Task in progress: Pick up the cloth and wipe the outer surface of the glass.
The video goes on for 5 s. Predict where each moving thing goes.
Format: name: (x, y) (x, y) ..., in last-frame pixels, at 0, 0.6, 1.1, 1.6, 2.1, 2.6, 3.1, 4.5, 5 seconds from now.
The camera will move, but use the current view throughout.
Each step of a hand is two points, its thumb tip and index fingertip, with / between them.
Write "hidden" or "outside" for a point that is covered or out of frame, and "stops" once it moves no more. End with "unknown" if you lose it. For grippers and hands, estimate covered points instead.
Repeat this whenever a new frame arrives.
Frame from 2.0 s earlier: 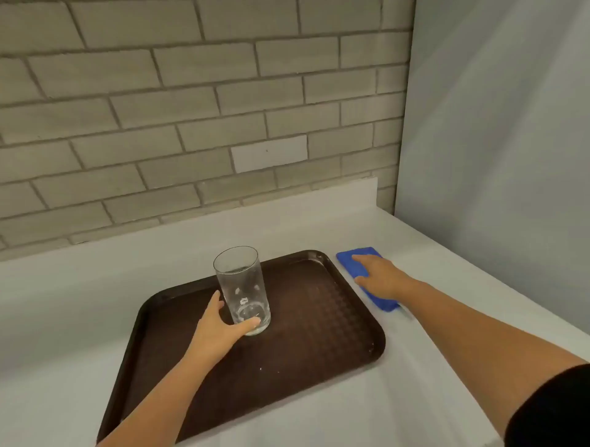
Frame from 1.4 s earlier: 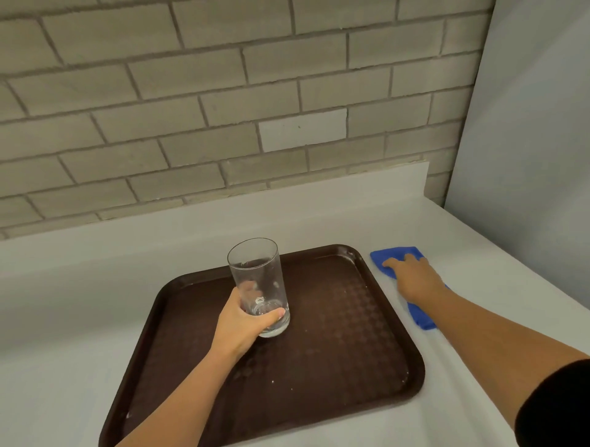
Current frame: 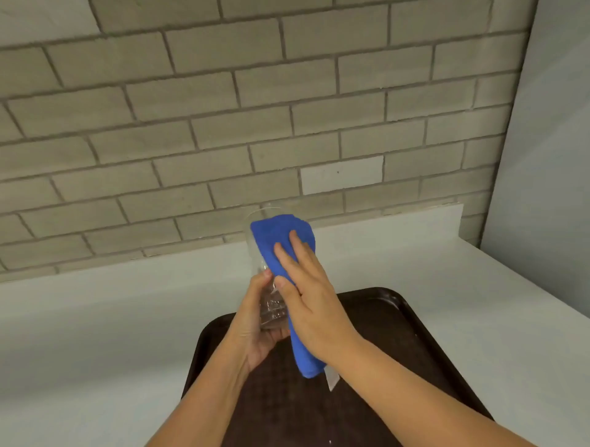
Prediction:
clear drinking glass: (273, 267) (295, 257) (309, 274) (331, 249) (313, 234) (302, 239) (294, 245) (293, 240) (331, 234)
blue cloth: (293, 284) (308, 228) (325, 248) (352, 282) (343, 268) (334, 231) (310, 215) (330, 253) (340, 282)
left hand: (280, 274)/(303, 279) (302, 260)/(327, 271) (321, 272)/(347, 281) (347, 250)/(346, 267) (343, 257)/(291, 230) (311, 259)/(327, 246) (305, 262)/(322, 252) (289, 263)/(322, 249) (331, 241)/(292, 207)
right hand: (275, 271)/(272, 234) (289, 220)/(286, 186) (308, 242)/(296, 205) (361, 244)/(347, 233) (350, 229)/(343, 202) (330, 200)/(330, 171) (300, 196)/(294, 165) (327, 219)/(317, 215) (357, 239)/(334, 243)

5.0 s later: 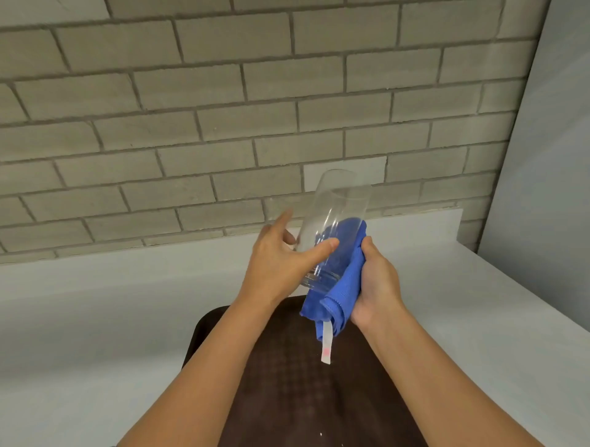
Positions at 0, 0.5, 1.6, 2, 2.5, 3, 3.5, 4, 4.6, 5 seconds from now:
clear drinking glass: (332, 230) (299, 219) (276, 218) (319, 243) (308, 214) (265, 226) (255, 219) (261, 226) (292, 219) (276, 208)
blue cloth: (338, 278) (320, 268) (304, 207) (321, 297) (326, 269) (288, 205) (285, 257) (277, 205) (307, 277) (297, 270)
left hand: (332, 237)/(294, 202) (326, 243)/(269, 216) (281, 240)/(306, 231) (327, 267)/(326, 256) (314, 231)/(280, 199) (268, 220)/(294, 218) (250, 222)/(287, 228) (254, 233)/(290, 228) (292, 219)/(279, 197) (302, 213)/(267, 204)
right hand: (357, 236)/(334, 240) (331, 228)/(326, 209) (301, 173)/(301, 155) (333, 252)/(307, 259) (334, 230)/(313, 227) (273, 218)/(263, 173) (273, 252)/(281, 206) (279, 178)/(278, 150) (316, 236)/(299, 231) (298, 241)/(303, 204)

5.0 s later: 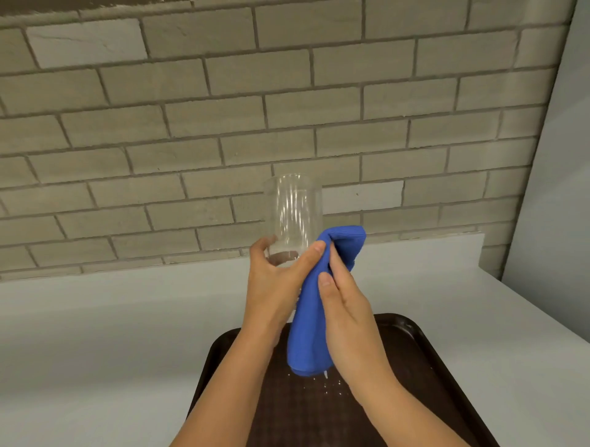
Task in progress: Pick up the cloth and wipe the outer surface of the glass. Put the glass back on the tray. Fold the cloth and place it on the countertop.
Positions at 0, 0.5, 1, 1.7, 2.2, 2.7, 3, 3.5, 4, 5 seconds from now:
clear drinking glass: (295, 235) (287, 246) (285, 263) (312, 260) (295, 249) (278, 242) (288, 264) (316, 335) (315, 338) (312, 334)
blue cloth: (316, 300) (315, 230) (306, 240) (335, 305) (320, 290) (316, 279) (343, 342) (408, 362) (399, 363) (501, 357)
left hand: (322, 242)/(286, 230) (285, 252)/(317, 241) (278, 258)/(323, 253) (311, 254)/(307, 258) (321, 256)/(288, 239) (309, 254)/(280, 235) (313, 271)/(272, 248) (345, 359)/(307, 321) (347, 362)/(295, 319) (496, 291)/(490, 290)
right hand: (318, 270)/(323, 232) (310, 199)/(309, 171) (290, 258)/(287, 212) (344, 259)/(320, 262) (321, 260)/(322, 227) (311, 235)/(286, 242) (334, 292)/(320, 311) (414, 312)/(392, 333) (405, 310)/(376, 328) (522, 301)/(507, 296)

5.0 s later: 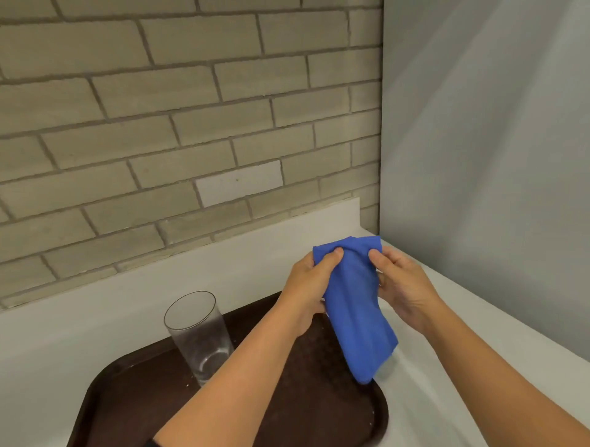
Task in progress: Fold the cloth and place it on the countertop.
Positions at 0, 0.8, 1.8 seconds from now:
blue cloth: (356, 304) (366, 317) (363, 318)
left hand: (343, 249)/(344, 249) (333, 280)/(327, 275) (327, 288)/(339, 278)
right hand: (364, 252)/(355, 251) (363, 277)/(361, 276) (352, 330)/(352, 315)

